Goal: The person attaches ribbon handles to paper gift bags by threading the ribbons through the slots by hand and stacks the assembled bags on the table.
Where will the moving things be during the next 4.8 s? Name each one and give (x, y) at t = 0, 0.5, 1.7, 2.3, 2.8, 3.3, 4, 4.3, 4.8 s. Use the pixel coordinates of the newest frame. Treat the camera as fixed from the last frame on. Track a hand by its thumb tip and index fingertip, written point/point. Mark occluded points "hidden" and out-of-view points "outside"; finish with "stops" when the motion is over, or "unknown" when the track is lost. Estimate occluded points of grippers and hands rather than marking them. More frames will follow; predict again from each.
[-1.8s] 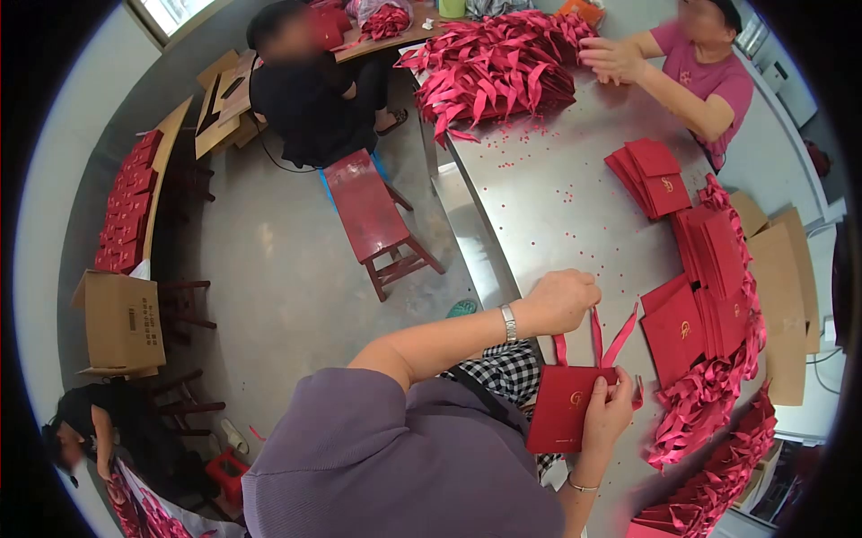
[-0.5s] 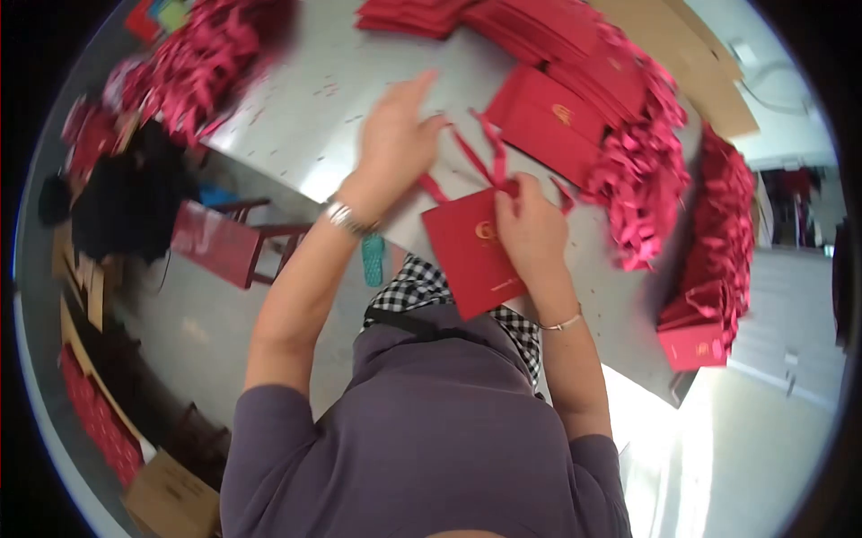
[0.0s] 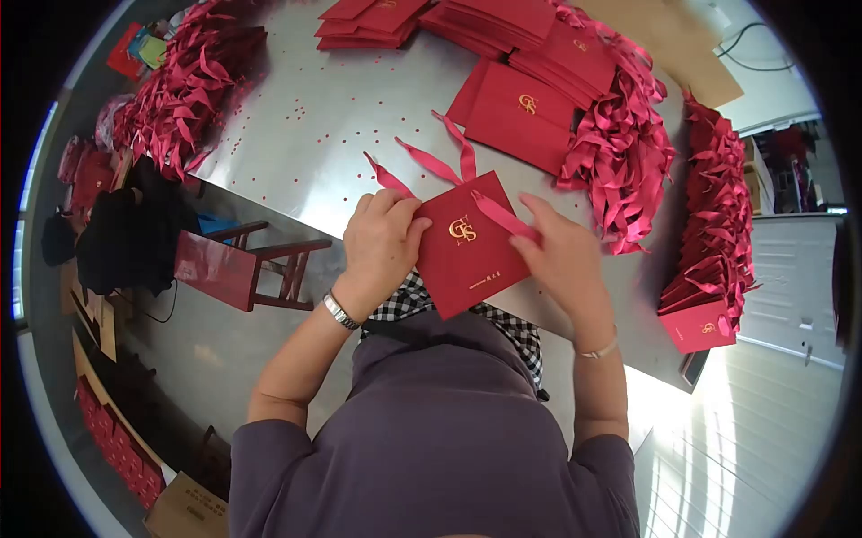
pink satin ribbon: (502, 217) (503, 224) (501, 217) (484, 216) (481, 210) (486, 218) (475, 211) (470, 203) (468, 201)
left hand: (423, 221)/(415, 205) (413, 229)/(405, 208) (419, 226)/(417, 212) (412, 232)/(414, 223) (413, 233)/(413, 223) (411, 235)/(408, 223) (406, 237)/(405, 230) (406, 235)/(405, 227) (403, 231)/(402, 222)
right hand: (517, 239)/(525, 193) (570, 295)/(565, 270) (489, 255)/(490, 244) (437, 234)/(445, 233) (433, 235)/(441, 238) (428, 239)/(442, 243) (426, 239)/(438, 246) (424, 235)/(435, 242) (422, 231)/(434, 240)

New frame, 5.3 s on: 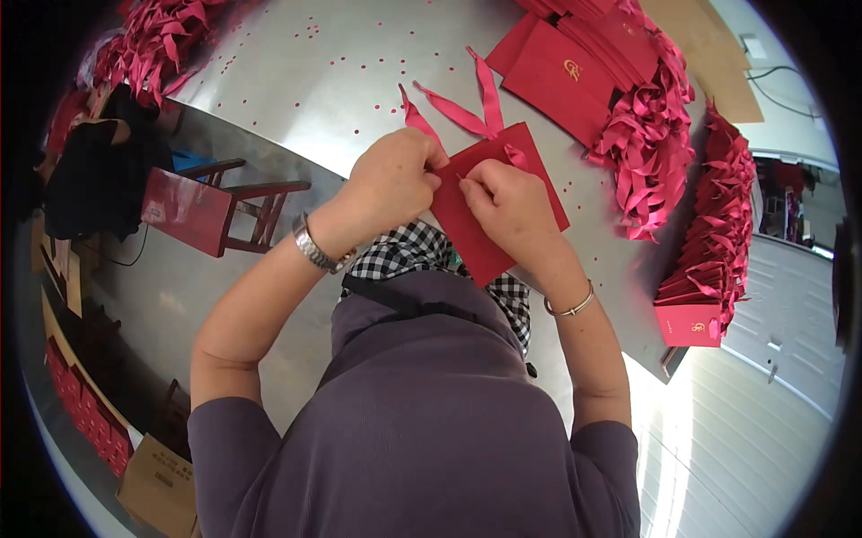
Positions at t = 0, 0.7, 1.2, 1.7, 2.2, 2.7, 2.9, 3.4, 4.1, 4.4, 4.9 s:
red paper gift bag with gold logo: (497, 203) (483, 211) (479, 209) stops
pink satin ribbon: (516, 157) (509, 158) (500, 155) (462, 119) (507, 161) (462, 125) (456, 120) (463, 123) (499, 157) (505, 161) (463, 124)
left hand: (432, 178)/(432, 166) (426, 173)/(427, 164) (422, 172)/(423, 163) (416, 171)/(418, 159) (423, 177)/(428, 165) (415, 174)/(421, 166) (414, 172)/(418, 164) (420, 173)/(423, 165) stops
right hand: (464, 184)/(480, 189) (451, 182)/(464, 192) (449, 178)/(463, 189) (444, 175)/(456, 183) (448, 184)/(462, 191) (440, 179)/(453, 185) (441, 175)/(452, 183) (445, 178)/(452, 189) (447, 183)/(456, 187) (453, 185)/(463, 192) (451, 177)/(457, 186)

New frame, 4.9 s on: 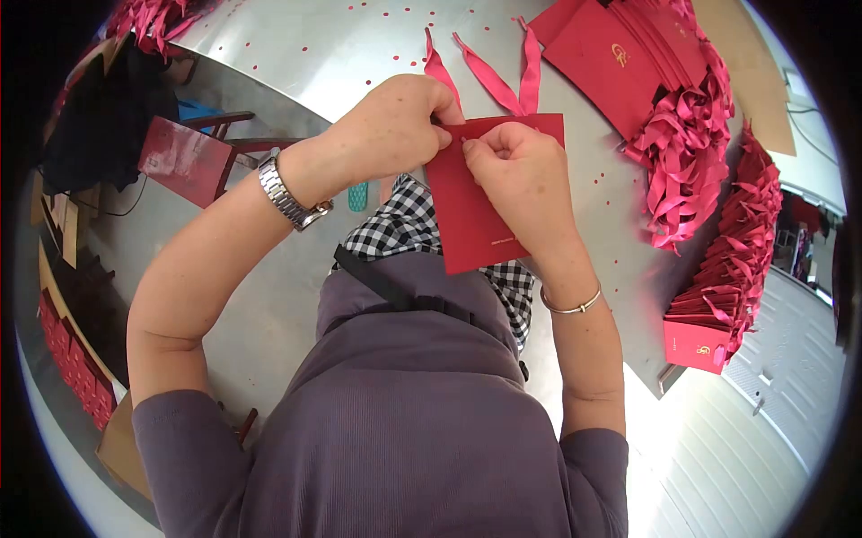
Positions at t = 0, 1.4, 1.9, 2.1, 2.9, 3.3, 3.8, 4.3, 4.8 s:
red paper gift bag with gold logo: (496, 192) (493, 191) (503, 174) (508, 178) (522, 183) (525, 169) (521, 167) (512, 165) (501, 166)
pink satin ribbon: (496, 87) (493, 88) (542, 120) (545, 125) (548, 135) (538, 135) (533, 138) (530, 144) (485, 146)
left hand: (439, 138)/(443, 130) (432, 135)/(438, 129) (442, 124)/(446, 112) (452, 115)/(456, 114) (458, 133)/(463, 132) (447, 138)/(458, 128) (446, 152)/(447, 150) (427, 138)/(440, 132) (361, 73)/(366, 72)
right hand: (473, 146)/(478, 158) (468, 143)/(476, 155) (465, 136)/(486, 126) (459, 141)/(487, 127) (474, 166)/(496, 122) (485, 167)/(496, 159) (474, 172)/(486, 181) (510, 214)/(530, 180) (487, 214)/(567, 134)

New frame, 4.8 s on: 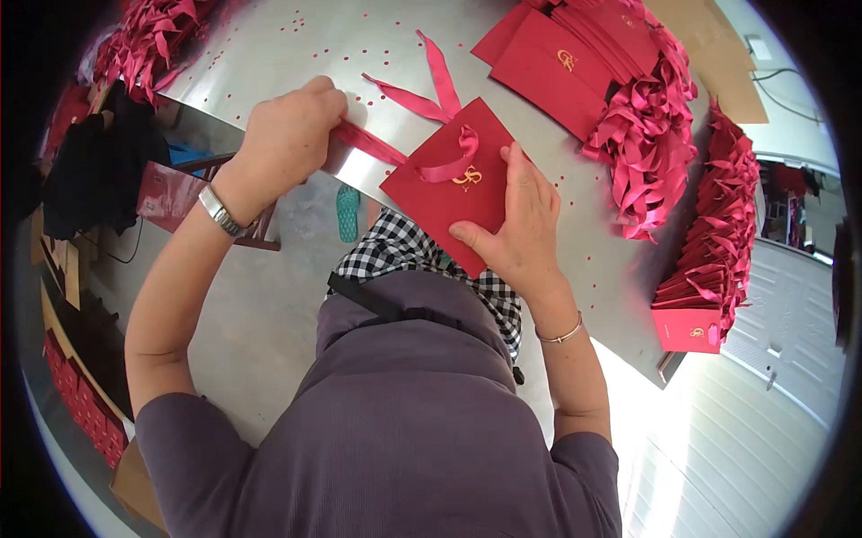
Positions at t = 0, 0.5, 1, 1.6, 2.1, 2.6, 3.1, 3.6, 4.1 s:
red paper gift bag with gold logo: (461, 184) (464, 183) (476, 188) (453, 202) (662, 301) (675, 341) stops
pink satin ribbon: (444, 168) (437, 150) (426, 148) (439, 168) (659, 285) (687, 330) (702, 347) stops
red paper gift bag with gold logo: (552, 74) (552, 74) (552, 74) (552, 74) (552, 74) (552, 74) (565, 83) (494, 118) (488, 139)
pink satin ribbon: hidden hidden hidden hidden hidden hidden hidden (586, 183) (609, 218)
left hand: (329, 116)/(333, 115) (391, 91)/(411, 75) (394, 86)/(402, 86) (393, 227)/(396, 186) (635, 321)/(643, 309) (655, 320)/(662, 307) (587, 66)/(594, 47) (511, 103)/(509, 58) (509, 101)/(514, 64)
right hand: (453, 229)/(516, 145) (457, 230)/(469, 177) (461, 230)/(474, 177) (507, 251)/(559, 205) (664, 332)/(676, 325) (662, 362)/(674, 374) (673, 343)/(687, 340) (582, 208)/(585, 188) (624, 247)/(632, 222)

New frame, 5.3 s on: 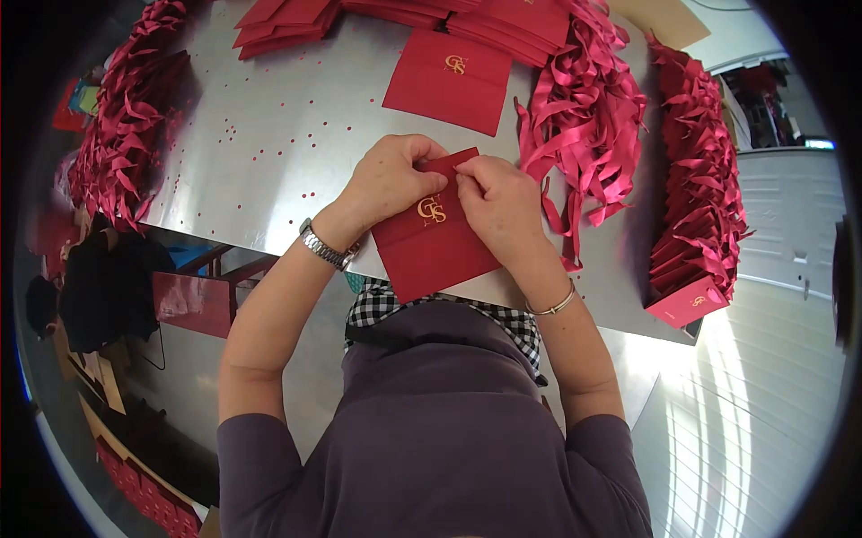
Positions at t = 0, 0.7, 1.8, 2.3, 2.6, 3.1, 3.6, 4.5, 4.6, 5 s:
red paper gift bag with gold logo: (434, 226) (440, 228) (435, 248) (440, 254) (440, 254) (436, 239) (431, 223) (424, 223) stops
pink satin ribbon: (550, 213) (539, 169) (552, 214) (439, 178) (432, 176) (481, 198) (504, 195) (435, 172) (400, 151) (427, 164)
left hand: (438, 182)/(443, 165) (436, 179)/(438, 161) (434, 186)/(441, 180) (361, 128)/(354, 127) (370, 182)/(375, 156) (395, 199)/(384, 191) (384, 186)/(375, 183) (369, 196)/(379, 185) (367, 195)/(379, 185) (364, 195)/(370, 184)
right hand: (462, 176)/(464, 174) (455, 166)/(455, 161) (451, 196)/(462, 184) (461, 203)/(467, 188) (463, 201)/(465, 188) (499, 208)/(500, 175) (600, 271)/(596, 238) (390, 212)/(395, 193) (393, 211)/(398, 197) (382, 197)/(390, 192)

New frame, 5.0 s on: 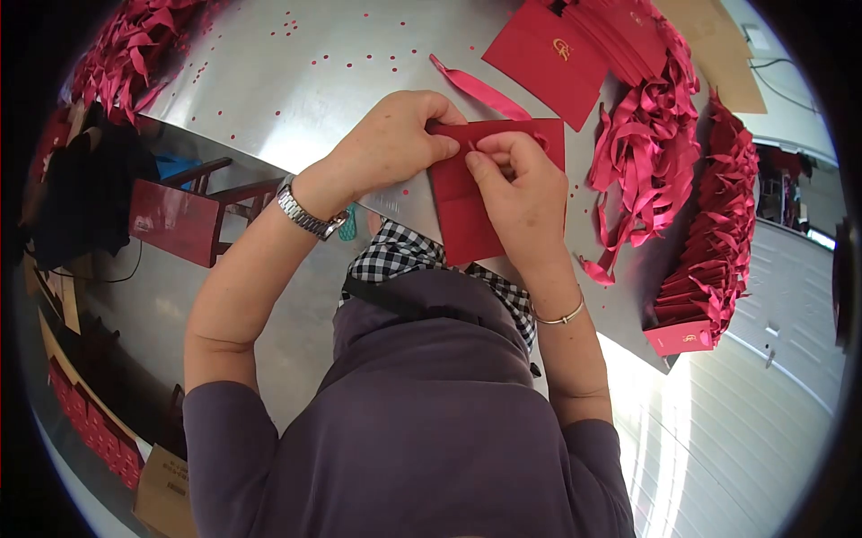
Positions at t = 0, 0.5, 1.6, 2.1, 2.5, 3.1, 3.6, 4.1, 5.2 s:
red paper gift bag with gold logo: (496, 190) (483, 190) (487, 182) (486, 178) (505, 178) (516, 189) (514, 189) (530, 199) (517, 229)
pink satin ribbon: (536, 139) (479, 99) (478, 91) (462, 79) (513, 100) (540, 165) (478, 137) (504, 150) (523, 151)
pink satin ribbon: (607, 256) (607, 256) (607, 256) (607, 256) (607, 256) (607, 256) (607, 256) (607, 256) (624, 231)
left hand: (446, 144)/(453, 134) (443, 146)/(451, 133) (443, 138)/(458, 127) (440, 137)/(465, 115) (465, 138)/(475, 138) (461, 143)/(461, 140) (397, 42)/(395, 43) (434, 226)/(481, 194) (543, 128)/(559, 107)
right hand: (474, 154)/(482, 151) (469, 140)/(474, 142) (471, 140)/(475, 138) (459, 127)/(467, 123) (470, 152)/(489, 138) (503, 226)/(567, 173) (493, 234)/(543, 177) (504, 241)/(538, 196) (603, 252)/(607, 246)

